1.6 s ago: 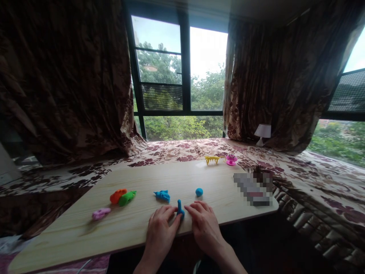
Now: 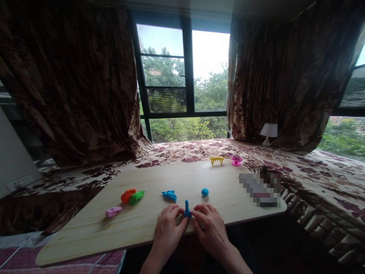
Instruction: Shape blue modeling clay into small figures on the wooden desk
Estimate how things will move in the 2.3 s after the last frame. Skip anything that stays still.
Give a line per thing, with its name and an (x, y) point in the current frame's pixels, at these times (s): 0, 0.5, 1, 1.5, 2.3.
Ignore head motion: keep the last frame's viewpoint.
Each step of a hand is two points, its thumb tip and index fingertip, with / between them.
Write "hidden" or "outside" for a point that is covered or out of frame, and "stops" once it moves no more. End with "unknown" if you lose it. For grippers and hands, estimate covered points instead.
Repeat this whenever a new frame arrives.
blue clay figure with long neck: (187, 211) (187, 212) (185, 212) (188, 196) (188, 199)
blue clay ball: (205, 193) (205, 193) (205, 193) (207, 188) (200, 210)
left hand: (187, 215)/(187, 213) (186, 217)/(186, 214) (184, 218)/(184, 214) (188, 204)/(188, 199) (188, 216)/(189, 206)
right hand: (197, 219)/(189, 211) (199, 209)/(190, 194) (210, 191)/(204, 185) (208, 188)/(206, 182) (198, 213)/(196, 205)

